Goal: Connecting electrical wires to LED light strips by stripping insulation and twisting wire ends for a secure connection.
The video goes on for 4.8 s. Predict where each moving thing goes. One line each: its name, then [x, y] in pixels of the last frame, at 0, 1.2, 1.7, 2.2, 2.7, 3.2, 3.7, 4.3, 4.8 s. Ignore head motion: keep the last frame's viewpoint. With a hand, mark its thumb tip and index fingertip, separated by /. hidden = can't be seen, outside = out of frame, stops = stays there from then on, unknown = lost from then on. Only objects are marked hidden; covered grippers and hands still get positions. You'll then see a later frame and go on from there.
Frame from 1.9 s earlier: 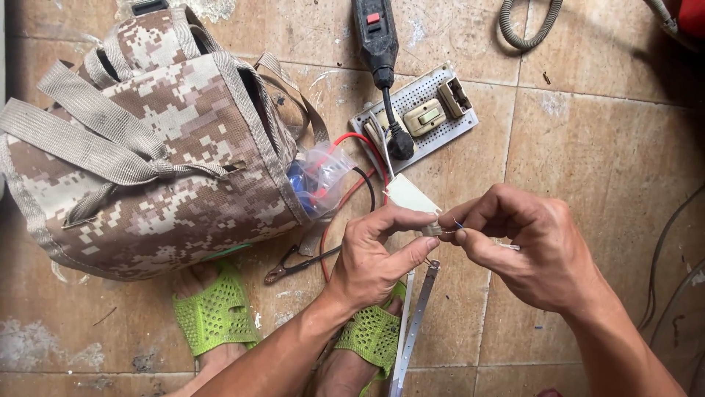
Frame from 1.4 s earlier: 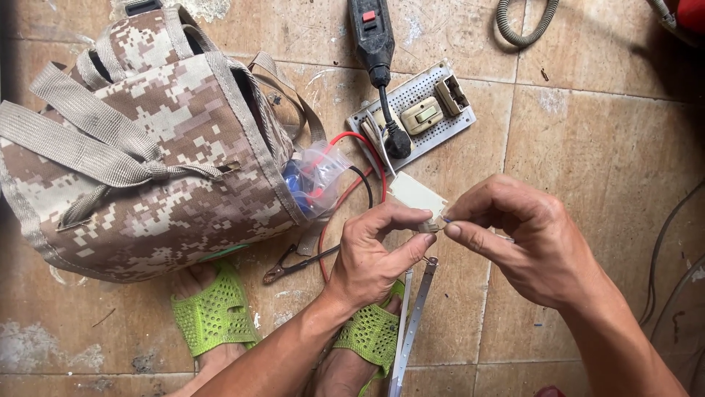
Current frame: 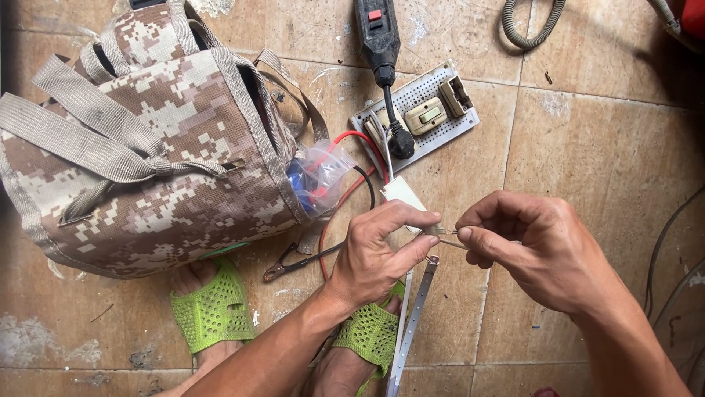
right hand: [464, 243]/[462, 237] [462, 244]/[465, 247] [461, 242]/[469, 244] [458, 246]/[467, 249] [457, 241]/[468, 249] [458, 243]/[467, 246] [459, 239]/[464, 244] [472, 234]/[473, 230] [466, 235]/[469, 232]

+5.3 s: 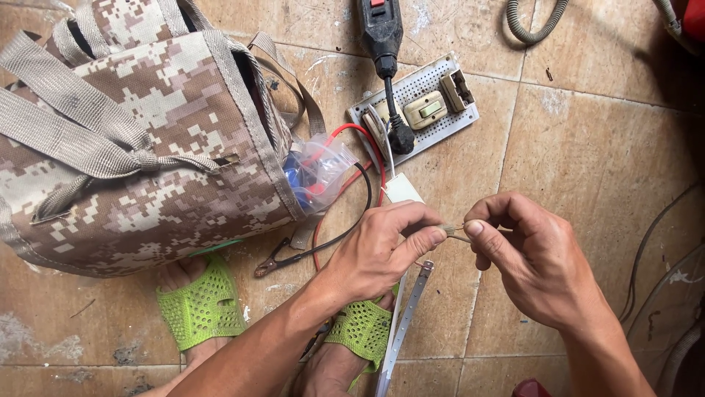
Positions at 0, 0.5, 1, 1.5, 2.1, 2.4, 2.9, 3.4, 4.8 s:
white LED driver box: [402, 191] [401, 190] [399, 192] [401, 190] [396, 186] [392, 200] [380, 197] [376, 201] [380, 197]
white wire: [462, 239] [461, 237] [463, 244] [455, 236] [447, 228] [454, 236] [465, 249] [471, 243] [472, 240]
left hand: [441, 235]/[437, 230] [441, 234]/[439, 231] [441, 236]/[440, 235] [442, 233]/[440, 228] [443, 252]/[432, 216] [440, 244]/[435, 238] [423, 235]/[417, 238] [413, 231]/[414, 234] [425, 232]/[425, 237]
right hand: [469, 233]/[470, 229] [467, 234]/[473, 226] [469, 235]/[468, 233] [461, 231]/[466, 218] [466, 216]/[469, 213] [452, 239]/[463, 231] [440, 266]/[451, 226] [443, 238]/[446, 228] [441, 234]/[444, 228]

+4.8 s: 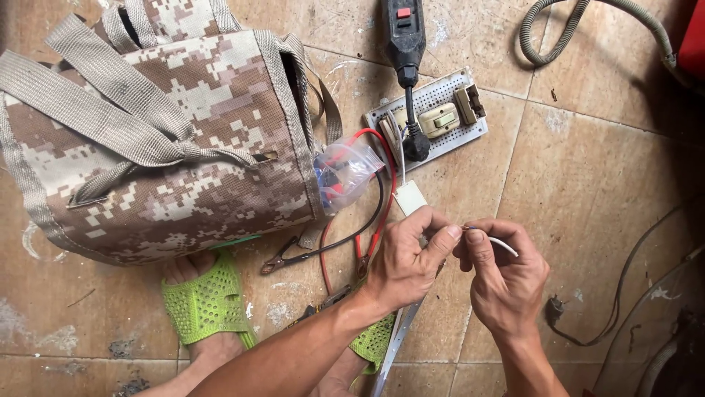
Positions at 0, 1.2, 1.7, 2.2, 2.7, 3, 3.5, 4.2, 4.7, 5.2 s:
white LED driver box: [410, 198] [425, 198] [423, 197] [414, 193] [415, 194] [414, 194] [429, 199] [428, 195] [430, 194] [434, 194]
small connector with thin wires: hidden hidden hidden hidden hidden hidden [431, 221] [448, 227] [450, 229] [450, 235]
small blue component with metal leads: [466, 227] [470, 222] [458, 229] [457, 226] [456, 226] [455, 226] [472, 216] [477, 219] [477, 222] [477, 236]
white wire: [498, 243] [502, 236] [490, 241] [489, 237] [490, 236] [491, 235] [503, 231] [508, 235] [510, 237] [513, 254]
left hand: [457, 233]/[453, 239] [432, 213]/[441, 211] [450, 228]/[449, 233] [449, 228]/[450, 224] [446, 223]/[445, 229] [439, 214]/[442, 229] [433, 232]/[428, 206] [451, 235]/[445, 218] [454, 236]/[448, 220] [455, 241]/[452, 226]
right hand: [468, 236]/[469, 231] [477, 220]/[475, 221] [461, 230]/[463, 230] [463, 229]/[463, 228] [464, 226]/[463, 225] [462, 227]/[462, 227] [470, 221]/[468, 224] [476, 220]/[476, 221] [478, 222]/[479, 224] [479, 234]/[482, 233]

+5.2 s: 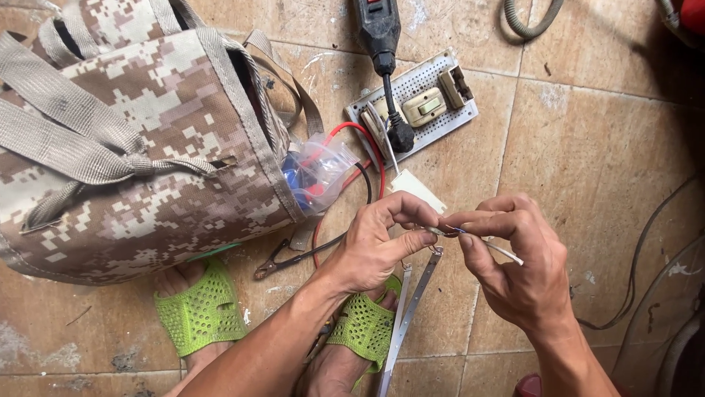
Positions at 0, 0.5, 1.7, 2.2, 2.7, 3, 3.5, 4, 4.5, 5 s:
white LED driver box: [415, 189] [417, 187] [414, 187] [409, 186] [410, 187] [406, 185] [411, 189] [398, 187] stops
small blue component with metal leads: [460, 232] [459, 232] [457, 228] [456, 222] [454, 221] [457, 215] [454, 216] hidden hidden hidden
white wire: [498, 249] [496, 252] [492, 246] [493, 239] [489, 238] [492, 230] [492, 234] [474, 231] [458, 228] [443, 225]
left hand: [439, 237]/[437, 220] [435, 241]/[434, 225] [435, 240]/[434, 222] [433, 237]/[434, 220] [432, 237]/[432, 219] [430, 230]/[433, 213] [429, 229]/[434, 215] [428, 230]/[431, 222] [427, 229]/[427, 221] [423, 224]/[424, 216]
right hand: [462, 229]/[466, 228] [459, 236]/[476, 229] [455, 233]/[471, 223] [457, 227]/[465, 223] [454, 228]/[460, 222] [459, 219]/[466, 213] [458, 224]/[458, 220] stops

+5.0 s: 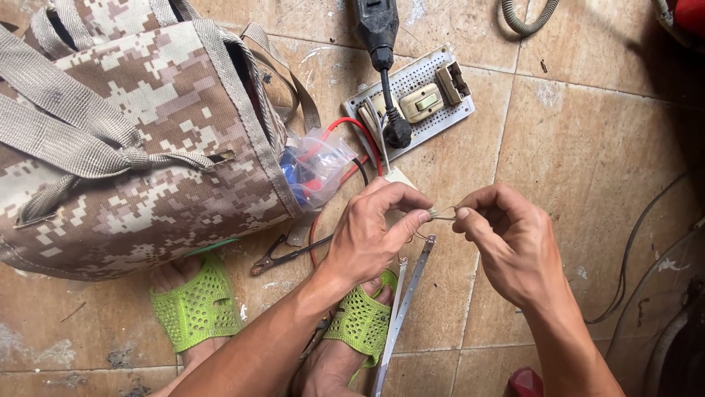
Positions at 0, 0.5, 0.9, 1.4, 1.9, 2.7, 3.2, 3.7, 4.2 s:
white LED driver box: [398, 179] [395, 179] [382, 180] [378, 189] stops
small connector with thin wires: [431, 214] [430, 220] [430, 224] [422, 222] [427, 227] [431, 229] stops
white wire: [445, 218] [441, 229] [441, 233] stops
left hand: [425, 216]/[425, 209] [424, 220]/[433, 214] [423, 222]/[428, 219] [417, 224]/[422, 217] [418, 229]/[422, 219] [420, 231]/[424, 222] stops
right hand: [460, 215]/[460, 215] [455, 233]/[464, 237] [458, 234]/[459, 239] [462, 230]/[463, 237] [453, 240]/[463, 246] [454, 238]/[462, 242] stops

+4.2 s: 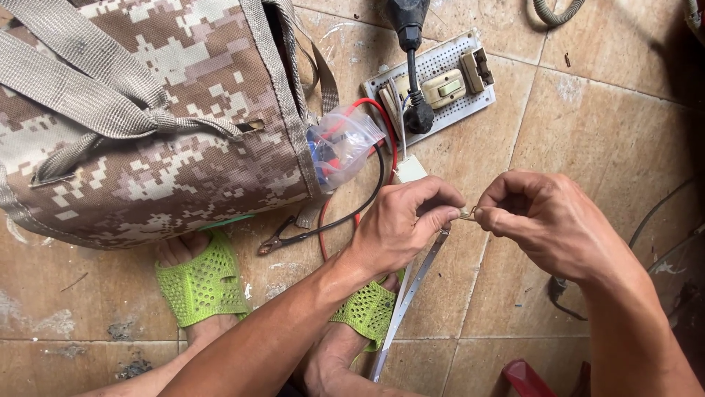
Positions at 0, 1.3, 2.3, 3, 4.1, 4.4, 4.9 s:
white LED driver box: [410, 170] [410, 169] [436, 171] [436, 165] [427, 172] [418, 166] [420, 167]
small connector with thin wires: [464, 213] [462, 211] [431, 185] hidden [440, 190] [435, 192] [442, 196]
small blue component with metal leads: hidden hidden [494, 183] [517, 165] [480, 182] [478, 190] [480, 196]
white wire: [468, 219] [466, 218] [471, 192] [526, 181] [495, 193] [498, 202] [502, 207]
left hand: [453, 214]/[458, 204] [453, 213]/[456, 203] [431, 192]/[426, 174] [385, 155]/[383, 175] [433, 199]/[431, 191] [430, 204]/[435, 192] [434, 207]/[443, 194]
right hand: [478, 222]/[485, 224] [474, 219]/[487, 225] [497, 180]/[496, 183] [505, 179]/[516, 167] [473, 194]/[481, 188] [472, 199]/[480, 198] [469, 205]/[481, 206]

